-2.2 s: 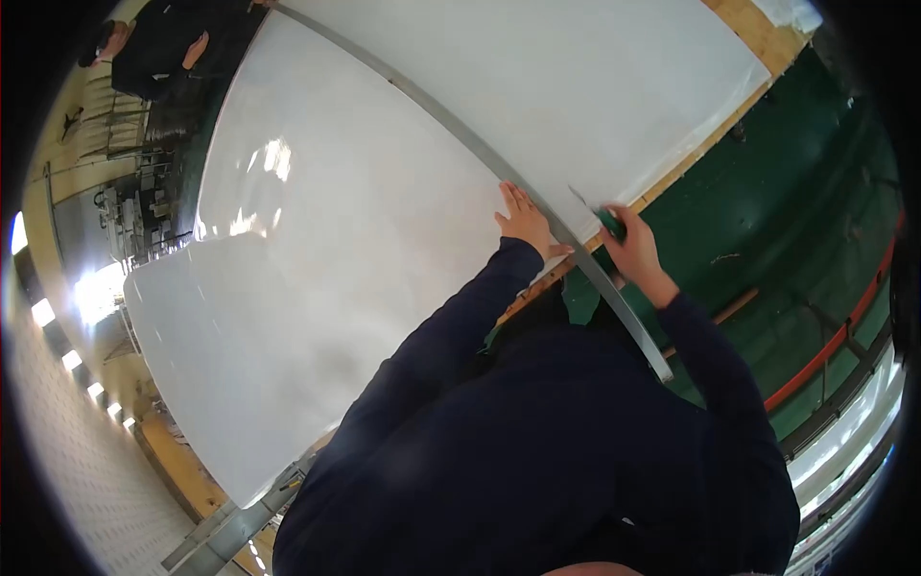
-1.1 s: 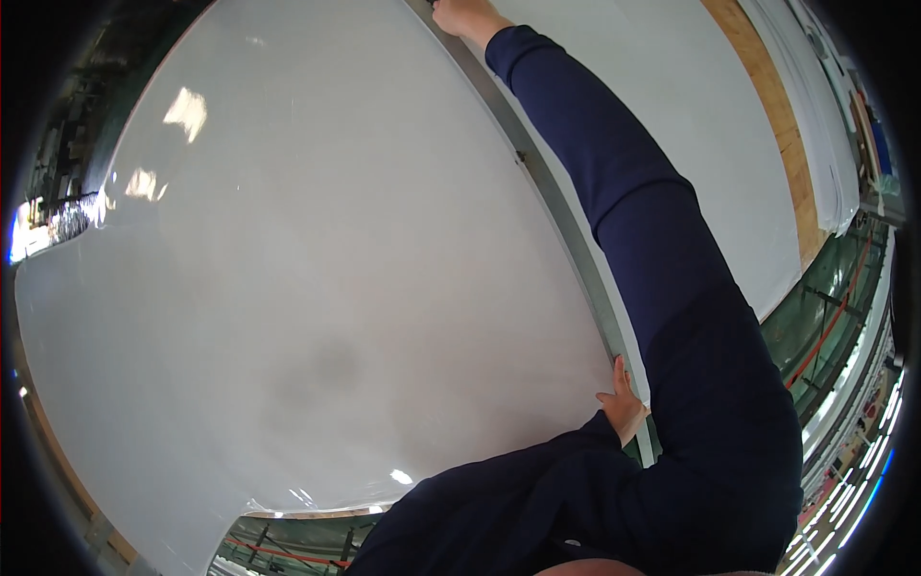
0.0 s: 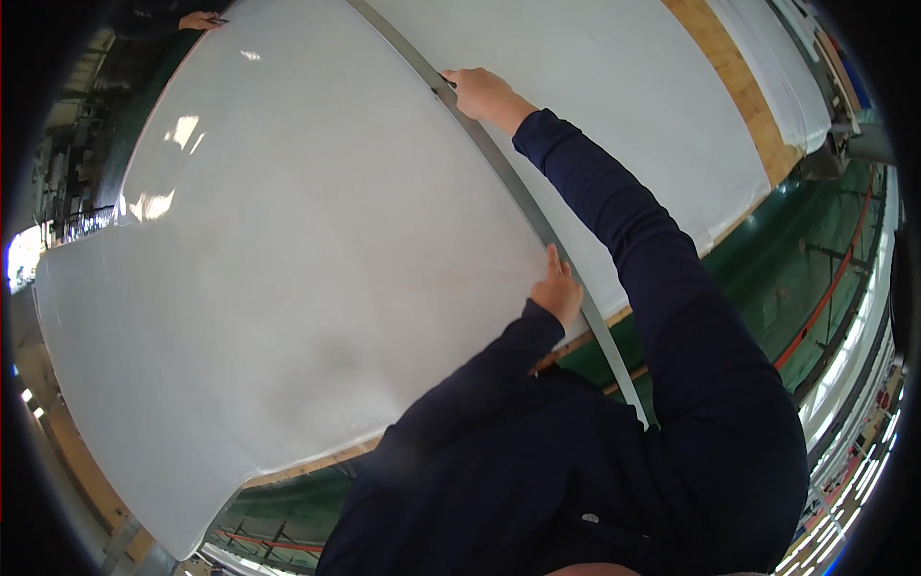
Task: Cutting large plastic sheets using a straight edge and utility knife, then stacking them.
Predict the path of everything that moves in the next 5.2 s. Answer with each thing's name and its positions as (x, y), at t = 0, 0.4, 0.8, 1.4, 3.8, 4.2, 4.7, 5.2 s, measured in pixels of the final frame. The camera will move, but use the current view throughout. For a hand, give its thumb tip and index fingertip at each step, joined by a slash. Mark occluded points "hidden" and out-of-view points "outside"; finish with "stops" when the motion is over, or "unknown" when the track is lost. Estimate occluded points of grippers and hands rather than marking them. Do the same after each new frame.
green utility knife: (449, 82) (526, 181) (583, 268) (644, 341) (620, 317) stops
long metal straight edge: (492, 154) (518, 198) (527, 205) (530, 216) (526, 162) (521, 155) (517, 152) (513, 150)
large glossy white plastic sheet: (295, 252) (295, 252) (295, 252) (295, 252) (224, 353) (215, 351) (209, 348) (210, 339)
left hand: (574, 294)/(558, 263) (563, 283)/(544, 247) (553, 269)/(534, 236) (554, 268)/(528, 229) (326, 317)/(329, 316) (316, 320)/(319, 318) (295, 329)/(300, 335) (289, 331)/(295, 332)
right hand: (464, 92)/(448, 78) (540, 200)/(524, 175) (592, 295)/(583, 263) (642, 355)/(652, 336) (614, 327)/(622, 299) stops

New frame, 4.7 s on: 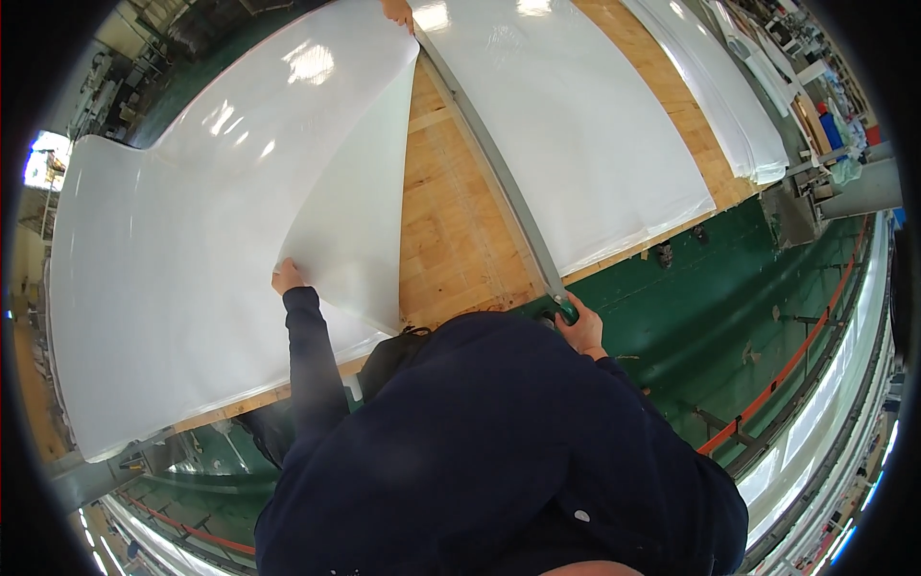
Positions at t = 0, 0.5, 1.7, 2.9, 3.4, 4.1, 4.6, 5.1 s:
green utility knife: (566, 308) (565, 307) (565, 306) (565, 306) (566, 308) (594, 303) (531, 328) (470, 361)
long metal straight edge: (494, 158) (491, 157) (486, 144) (489, 145) (487, 146) (537, 196) (500, 251) (435, 269)
large glossy white plastic sheet: (216, 242) (216, 243) (230, 227) (231, 227) (214, 231) (306, 237) (273, 302) (239, 295)
left hand: (287, 261)/(290, 267) (280, 269)/(285, 271) (396, 269)/(400, 264) (404, 268)/(416, 260) (274, 268)/(284, 260) (477, 294)/(485, 269) (404, 350)/(415, 323) (401, 347)/(410, 326)
right hand: (559, 315)/(567, 291) (557, 315)/(568, 291) (558, 316)/(569, 293) (558, 316)/(568, 293) (558, 315)/(568, 291) (585, 314)/(598, 291) (525, 342)/(536, 307) (466, 376)/(476, 341)

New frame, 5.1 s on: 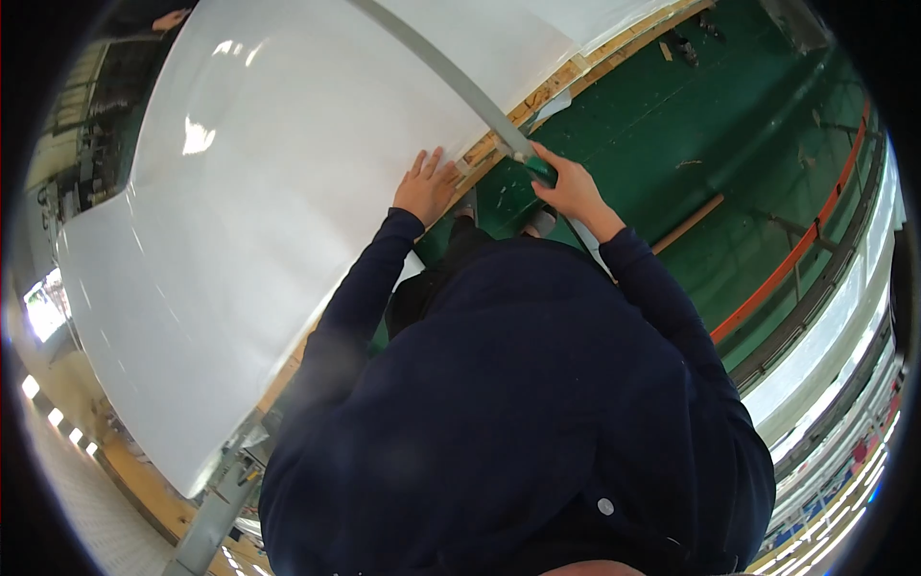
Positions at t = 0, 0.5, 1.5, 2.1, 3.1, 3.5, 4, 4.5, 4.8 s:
green utility knife: (535, 166) (503, 223) (494, 220) (496, 220) (269, 5) (259, 3) (271, 8) (312, 35) (355, 68)
long metal straight edge: (453, 79) (383, 98) (376, 97) (367, 89) (351, 58) (375, 61) (375, 60) (362, 74) (369, 88)
left hand: (452, 188)/(452, 162) (433, 169)/(410, 136) unknown
right hand: (537, 185)/(533, 142) (515, 237)/(504, 192) (507, 235)/(494, 192) (506, 231)/(498, 192) (278, 9)/(268, 0) (259, 1)/outside (269, 7)/(269, 7) (324, 38)/(311, 30) (368, 73)/(351, 61)

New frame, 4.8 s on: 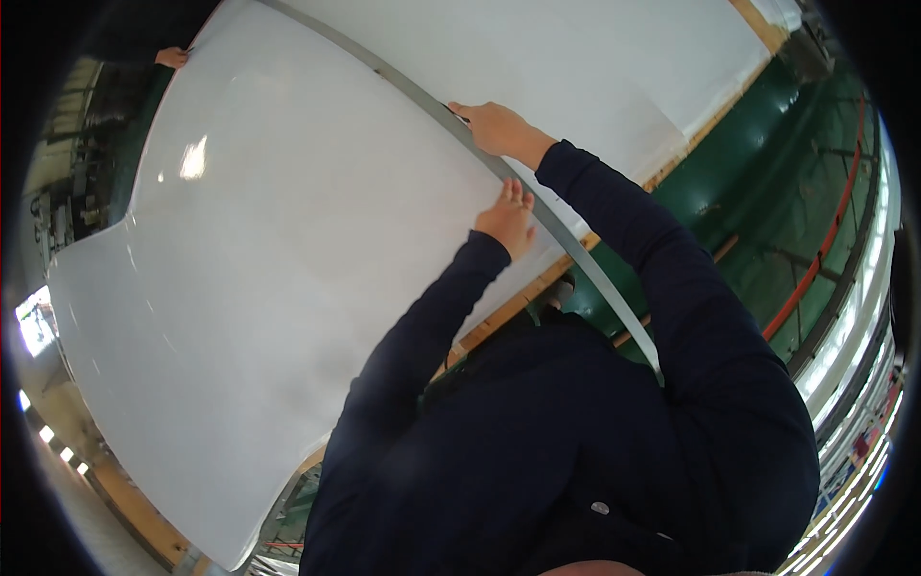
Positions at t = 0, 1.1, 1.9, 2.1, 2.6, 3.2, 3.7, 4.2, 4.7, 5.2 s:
green utility knife: (459, 115) (621, 273) (625, 281) (643, 262) (622, 255) (615, 262) stops
long metal straight edge: (468, 140) (494, 166) (480, 134) (492, 117) (492, 119) (488, 125) stops
large glossy white plastic sheet: (266, 252) (266, 252) (266, 252) (266, 252) (266, 252) (266, 252) (266, 252) (266, 252) (272, 286) (242, 288)
left hand: (529, 228)/(524, 195) (500, 202)/(502, 174) (545, 256)/(535, 218) (548, 258)/(543, 219) (555, 252)/(560, 215) (555, 245)/(558, 213) (553, 239)/(559, 213) (551, 239)/(558, 212) (532, 227)/(528, 201) (360, 277)/(356, 275)
right hand: (477, 125)/(452, 104) (627, 292)/(635, 274) (619, 296)/(625, 273) (633, 276)/(641, 252) (616, 267)/(622, 247) stops

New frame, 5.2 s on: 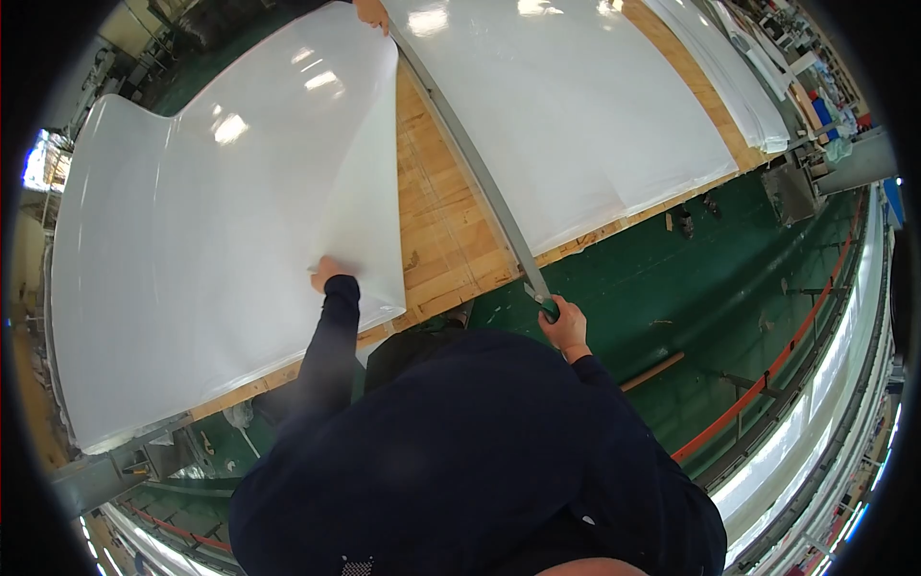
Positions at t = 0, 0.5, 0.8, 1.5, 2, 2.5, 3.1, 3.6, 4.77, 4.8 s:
large glossy white plastic sheet: (230, 223) (228, 227) (231, 230) (253, 233) stops
left hand: (328, 257)/(326, 256) (328, 261)/(330, 258) (353, 258)/(352, 259) (454, 317)/(417, 261) (447, 323)/(416, 262) stops

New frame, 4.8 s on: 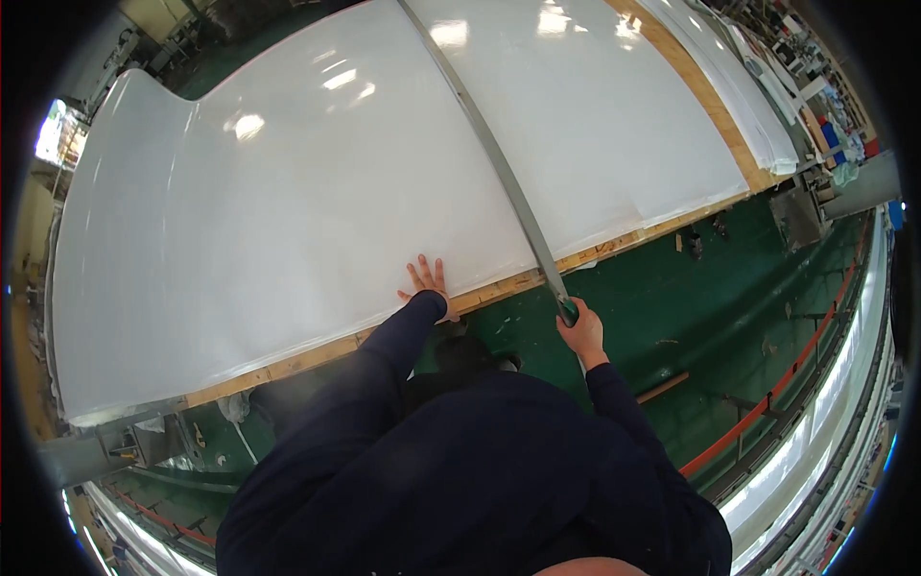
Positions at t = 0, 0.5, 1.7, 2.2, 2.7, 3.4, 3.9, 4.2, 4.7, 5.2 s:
green utility knife: (567, 308) (574, 317) (421, 378) (426, 389) (427, 387) (434, 385) (390, 172) (362, 102) (351, 74) (354, 81)
long metal straight edge: (498, 158) (526, 214) (376, 229) (379, 236) (380, 237) (375, 220) (367, 185) (376, 181) (397, 183) (389, 177)
left hand: (460, 321)/(437, 260) (441, 331)/(440, 279) (382, 288)/(376, 253) (396, 304)/(381, 246) unknown
right hand: (559, 318)/(570, 302) (562, 326)/(576, 302) (419, 392)/(429, 371) (428, 401)/(436, 375) (430, 402)/(439, 374) (436, 393)/(444, 368) (388, 182)/(394, 160) (363, 109)/(365, 93) (353, 75)/(355, 71) (357, 85)/(357, 79)

